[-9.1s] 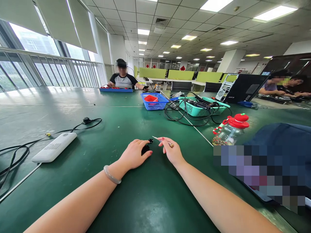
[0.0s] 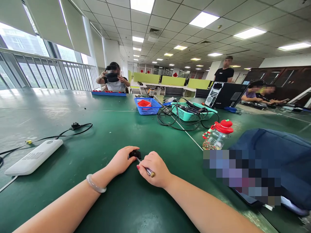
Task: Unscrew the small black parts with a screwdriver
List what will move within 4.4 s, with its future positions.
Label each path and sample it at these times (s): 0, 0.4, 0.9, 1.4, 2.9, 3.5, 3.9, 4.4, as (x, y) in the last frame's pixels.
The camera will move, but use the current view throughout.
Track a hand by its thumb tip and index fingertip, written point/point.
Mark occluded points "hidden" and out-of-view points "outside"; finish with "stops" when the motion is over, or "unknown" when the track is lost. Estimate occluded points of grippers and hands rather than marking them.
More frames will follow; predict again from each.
small silver screwdriver: (146, 168) (141, 174) (145, 166) (143, 171) (152, 151) (151, 154) stops
left hand: (134, 157)/(140, 149) (134, 157)/(140, 151) (134, 157)/(139, 150) (133, 157)/(139, 151) (135, 158)/(137, 143) (135, 160)/(139, 151) stops
right hand: (139, 165)/(143, 173) (134, 174)/(138, 176) (139, 164)/(142, 171) (136, 168)/(141, 173) (147, 149)/(148, 154) (146, 148)/(146, 159) (145, 152)/(144, 163) (146, 149)/(145, 159)

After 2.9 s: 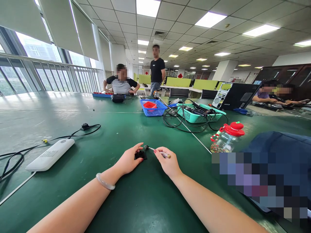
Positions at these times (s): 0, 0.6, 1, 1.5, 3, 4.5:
small black insert with metal contacts: (146, 148) (146, 148) (146, 148) (146, 148) (146, 148) (141, 152)
left hand: (141, 159)/(144, 143) (142, 160)/(146, 152) (142, 159)/(145, 152) (141, 160)/(145, 152) (144, 161)/(147, 152) (141, 156)/(143, 145)
right hand: (155, 150)/(155, 155) (153, 149)/(153, 159) (152, 152)/(151, 163) (153, 150)/(152, 160) (155, 148)/(158, 158) (155, 149)/(153, 150)

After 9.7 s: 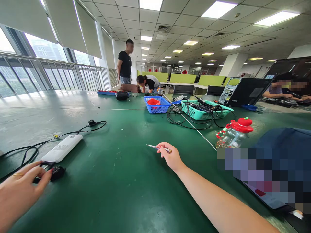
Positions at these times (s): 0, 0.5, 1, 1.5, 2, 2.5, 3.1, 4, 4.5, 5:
small silver screwdriver: (159, 148) (159, 149) (159, 149) (159, 153) (158, 157) (152, 163) (156, 155) (162, 149) (160, 154) (157, 157)
black plastic housing: (57, 172) (56, 172) (56, 171) (141, 151) (144, 149) (145, 150) (144, 148) (145, 150) stops
right hand: (159, 146)/(156, 149) (158, 148)/(156, 150) (158, 148)/(156, 150) (157, 152)/(155, 157) (155, 155)/(153, 160) (148, 163)/(148, 166) (154, 155)/(151, 157) (159, 144)/(158, 152) (158, 149)/(156, 157) (153, 155)/(152, 160)

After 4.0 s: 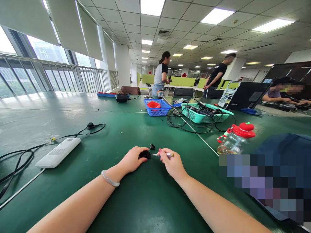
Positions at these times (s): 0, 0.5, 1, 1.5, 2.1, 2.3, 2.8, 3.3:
small silver screwdriver: (162, 155) (160, 160) (157, 163) (163, 156) (164, 150) (165, 147) (162, 150) (164, 148)
small black insert with metal contacts: (152, 147) (152, 147) (152, 147) (152, 147) (152, 147) (152, 147) (152, 147) (146, 152)
left hand: (146, 159)/(149, 150) (146, 159)/(149, 150) (147, 160)/(150, 150) (147, 160)/(149, 150) (145, 151)/(148, 144) (139, 149)/(142, 146) (150, 159)/(151, 151) (150, 155)/(147, 144)
right hand: (160, 149)/(158, 157) (158, 154)/(157, 163) (153, 161)/(152, 166) (161, 151)/(157, 158) (163, 149)/(159, 151) (163, 146)/(161, 147) (160, 149)/(156, 149) (165, 145)/(160, 148)

